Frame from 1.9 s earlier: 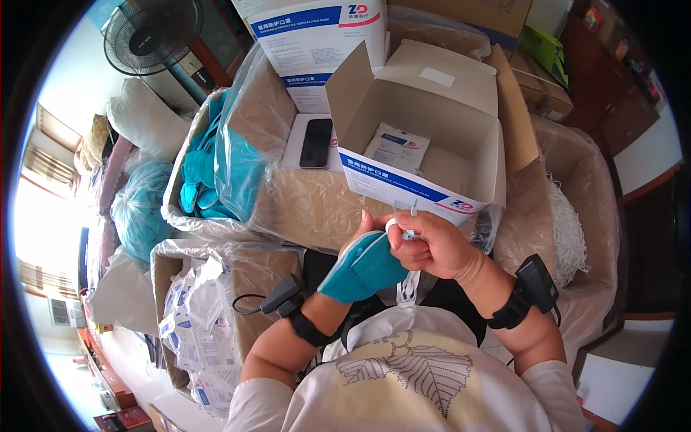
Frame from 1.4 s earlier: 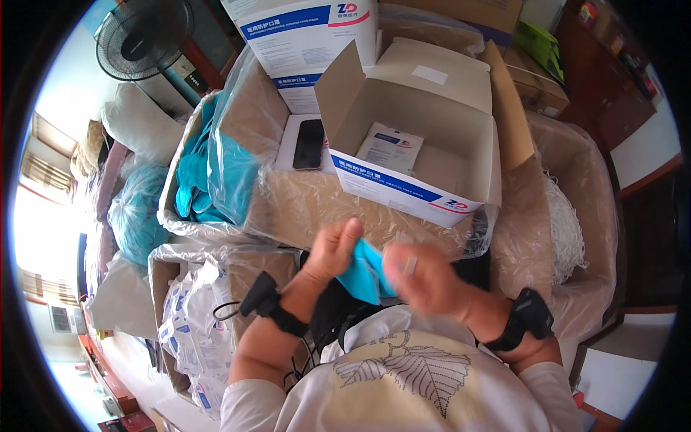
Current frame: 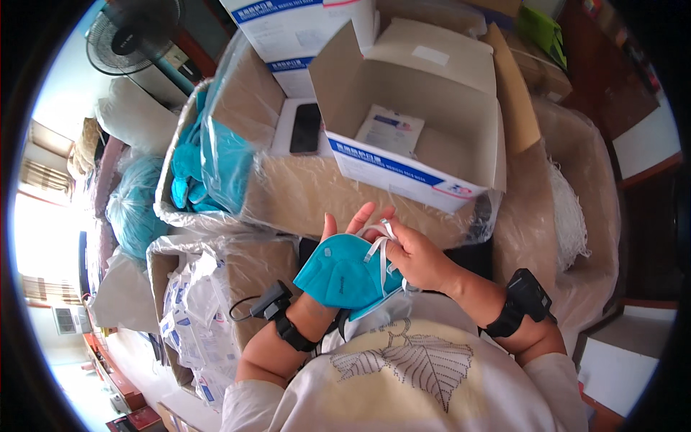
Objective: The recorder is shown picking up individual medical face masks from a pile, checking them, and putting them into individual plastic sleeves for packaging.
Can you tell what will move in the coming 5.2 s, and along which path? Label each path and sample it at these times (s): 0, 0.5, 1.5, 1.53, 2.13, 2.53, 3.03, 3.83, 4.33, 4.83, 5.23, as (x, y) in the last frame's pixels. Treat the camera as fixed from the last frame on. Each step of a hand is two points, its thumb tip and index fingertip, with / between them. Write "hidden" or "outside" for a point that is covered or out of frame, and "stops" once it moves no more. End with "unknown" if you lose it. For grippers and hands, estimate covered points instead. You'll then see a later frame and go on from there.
teal folded face masks: (348, 273) (372, 287) (411, 260) (410, 259) (395, 256) (384, 243) (373, 247) (248, 228) (296, 237) (160, 157) hidden
white elastic mask straps: (382, 248) (412, 281) (435, 242) (435, 242) (423, 235) (416, 250) (405, 254) (482, 271) hidden hidden hidden
left hand: (326, 214)/(373, 208) (364, 246)/(405, 255) (395, 248)/(397, 228) (394, 247)/(395, 228) (379, 241)/(384, 233) (375, 233)/(374, 225) (363, 235)/(349, 222) (213, 186)/(222, 185) (265, 229)/(295, 223) (149, 169)/(151, 174) (335, 157)/(329, 124)
right hand: (383, 245)/(372, 236) (409, 272)/(397, 275) (440, 249)/(427, 248) (442, 244)/(428, 247) (418, 244)/(426, 247) (406, 250)/(408, 253) (390, 258)/(400, 264) (493, 278)/(483, 274) (590, 159)/(591, 160) (565, 149)/(560, 143) (413, 133)/(424, 139)

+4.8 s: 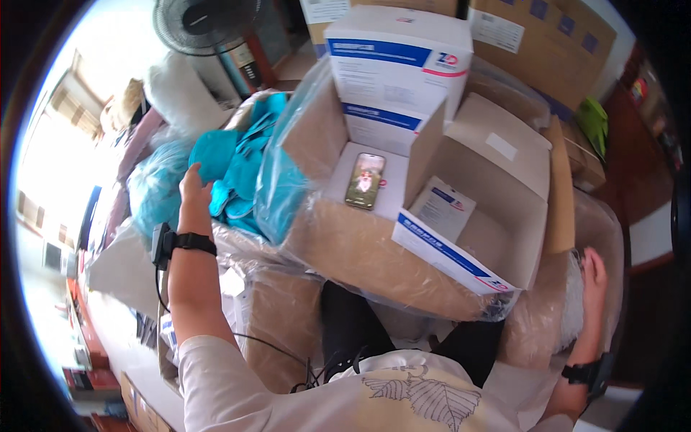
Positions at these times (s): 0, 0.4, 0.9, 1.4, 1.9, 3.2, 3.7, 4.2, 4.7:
white and blue mask pouch: (443, 211) (443, 211) (443, 219) (463, 193) (519, 305) (400, 319) (426, 319) (429, 311) (432, 286)
teal face mask with white straps: hidden hidden hidden hidden hidden (397, 295) (435, 299) (436, 293) (431, 280)
left hand: (200, 163)/(198, 167) (404, 228)/(409, 196) (424, 247)/(414, 203) (411, 225)/(392, 186) (516, 264)/(513, 256) (376, 237)/(377, 239) (405, 279)/(406, 279) (403, 280)/(405, 279) (396, 263)/(398, 263)
right hand: (591, 259)/(588, 251) (469, 216)/(475, 221) (465, 216)/(475, 214) (483, 182)/(483, 181) (525, 325)/(537, 281) (431, 379)/(439, 372) (428, 329)/(431, 319) (415, 326)/(414, 317) (444, 301)/(441, 293)

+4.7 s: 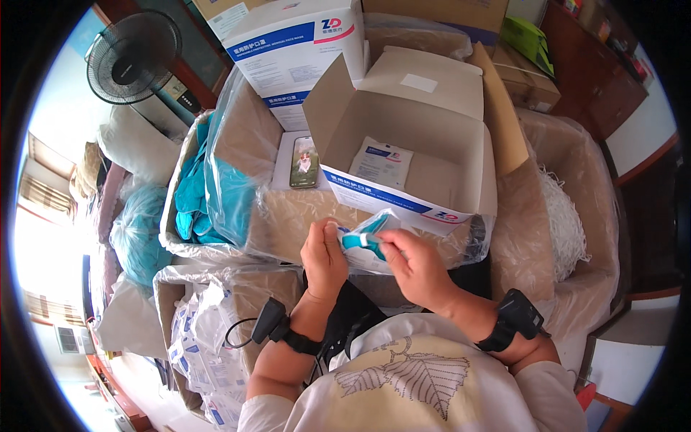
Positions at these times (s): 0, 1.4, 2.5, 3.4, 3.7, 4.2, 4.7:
white and blue mask pouch: (365, 235) (333, 281) hidden hidden hidden hidden hidden
teal face mask with white straps: (369, 231) (355, 180) (400, 166) (388, 281) (414, 303) (444, 290) (418, 301)
teal face mask with white straps: hidden (405, 284) (450, 266) (507, 292) (514, 268) (467, 292) (422, 309)
left hand: (332, 226)/(335, 226) (268, 247)/(278, 247) (252, 334)/(256, 329) (382, 288)/(391, 279) (408, 317)/(417, 301) (427, 285)/(440, 280) (411, 310)/(413, 289)
right hand: (386, 247)/(381, 241) (393, 226)/(388, 233) (433, 199)/(423, 206) (519, 277)/(503, 280) (542, 251)/(538, 250) (471, 291)/(475, 270) (462, 286)/(465, 262)

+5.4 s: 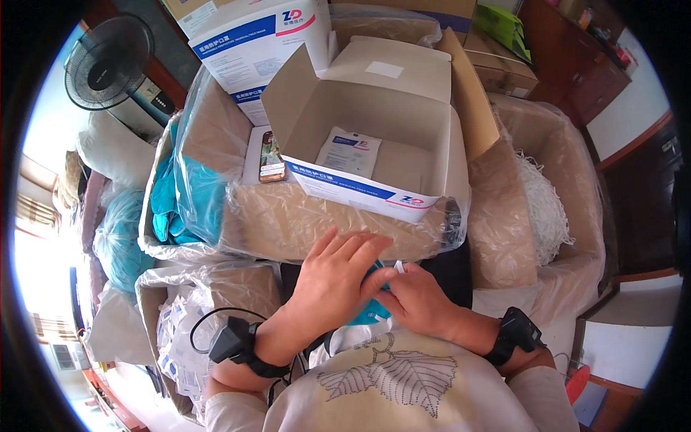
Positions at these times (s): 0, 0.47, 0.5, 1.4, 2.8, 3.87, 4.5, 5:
teal face mask with white straps: (369, 302) (360, 297) (357, 295) (253, 233) (234, 274) (301, 348) (341, 316) (308, 271)
left hand: (389, 272)/(381, 238) (382, 237)/(366, 239) (377, 232)/(361, 238) (245, 135)/(254, 160) (252, 223)/(252, 212) (343, 318)/(337, 326) (366, 287)/(362, 279) (364, 324)/(353, 311)
right hand: (373, 297)/(380, 282) (372, 290)/(374, 277) (371, 290)/(373, 279) (383, 245)/(376, 244) (361, 281)/(364, 283) (387, 313)/(395, 321) (370, 289)/(374, 302) (405, 326)/(414, 342)

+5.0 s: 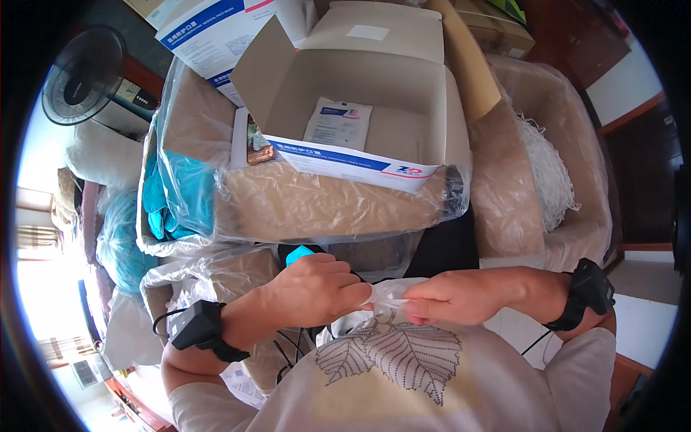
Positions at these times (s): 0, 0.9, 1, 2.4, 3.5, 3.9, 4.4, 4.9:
teal face mask with white straps: (301, 257) (337, 316) (337, 317) (251, 303) (305, 250) (285, 246) (292, 257) (313, 265)
teal face mask with white straps: hidden hidden hidden hidden hidden (300, 244) (302, 256) (334, 270)
left hand: (366, 309)/(353, 297) (362, 289)/(349, 282) (363, 288)/(348, 282) (255, 260)/(258, 264) (252, 192)/(247, 173) (240, 185)/(263, 176) (235, 194)/(276, 180) (279, 188)/(295, 179)
right hand: (409, 311)/(420, 325) (387, 281)/(387, 303) (387, 281)/(388, 302) (458, 271)/(462, 284) (335, 290)/(325, 245) (361, 246)/(362, 216) (318, 287)/(317, 212) (329, 262)/(314, 235)

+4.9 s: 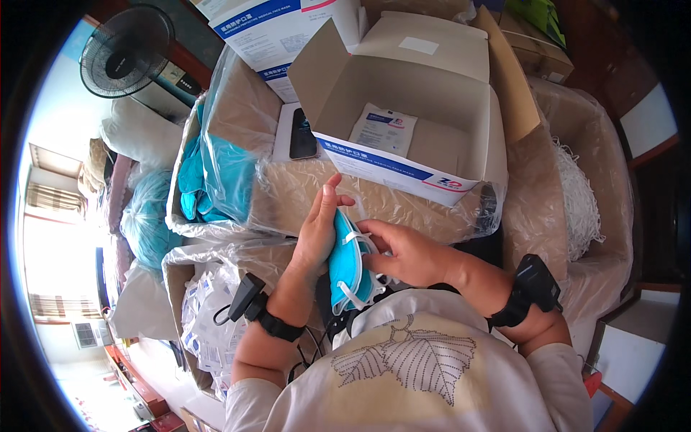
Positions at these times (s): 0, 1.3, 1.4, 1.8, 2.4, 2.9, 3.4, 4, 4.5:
teal face mask with white straps: (348, 262) (341, 232) (342, 235) (347, 238) (355, 221) (369, 282) (345, 263) (279, 257) (340, 243)
teal face mask with white straps: (367, 270) hidden hidden (370, 241) (363, 217) (391, 284) (323, 275) (229, 257) hidden
left hand: (325, 184)/(340, 178) (304, 182)/(324, 180) (305, 186)/(325, 184) (309, 197)/(333, 198) (323, 209)/(308, 197) (374, 218)/(379, 239) (351, 220)/(347, 233) (268, 184)/(288, 227) (280, 213)/(333, 191)
right hand: (365, 261)/(353, 234) (354, 277)/(355, 238) (358, 283)/(358, 255) (380, 238)/(389, 239) (387, 241)/(393, 236) (395, 245)/(397, 242) (350, 305)/(366, 299) (333, 209)/(330, 188) (366, 243)/(378, 224)

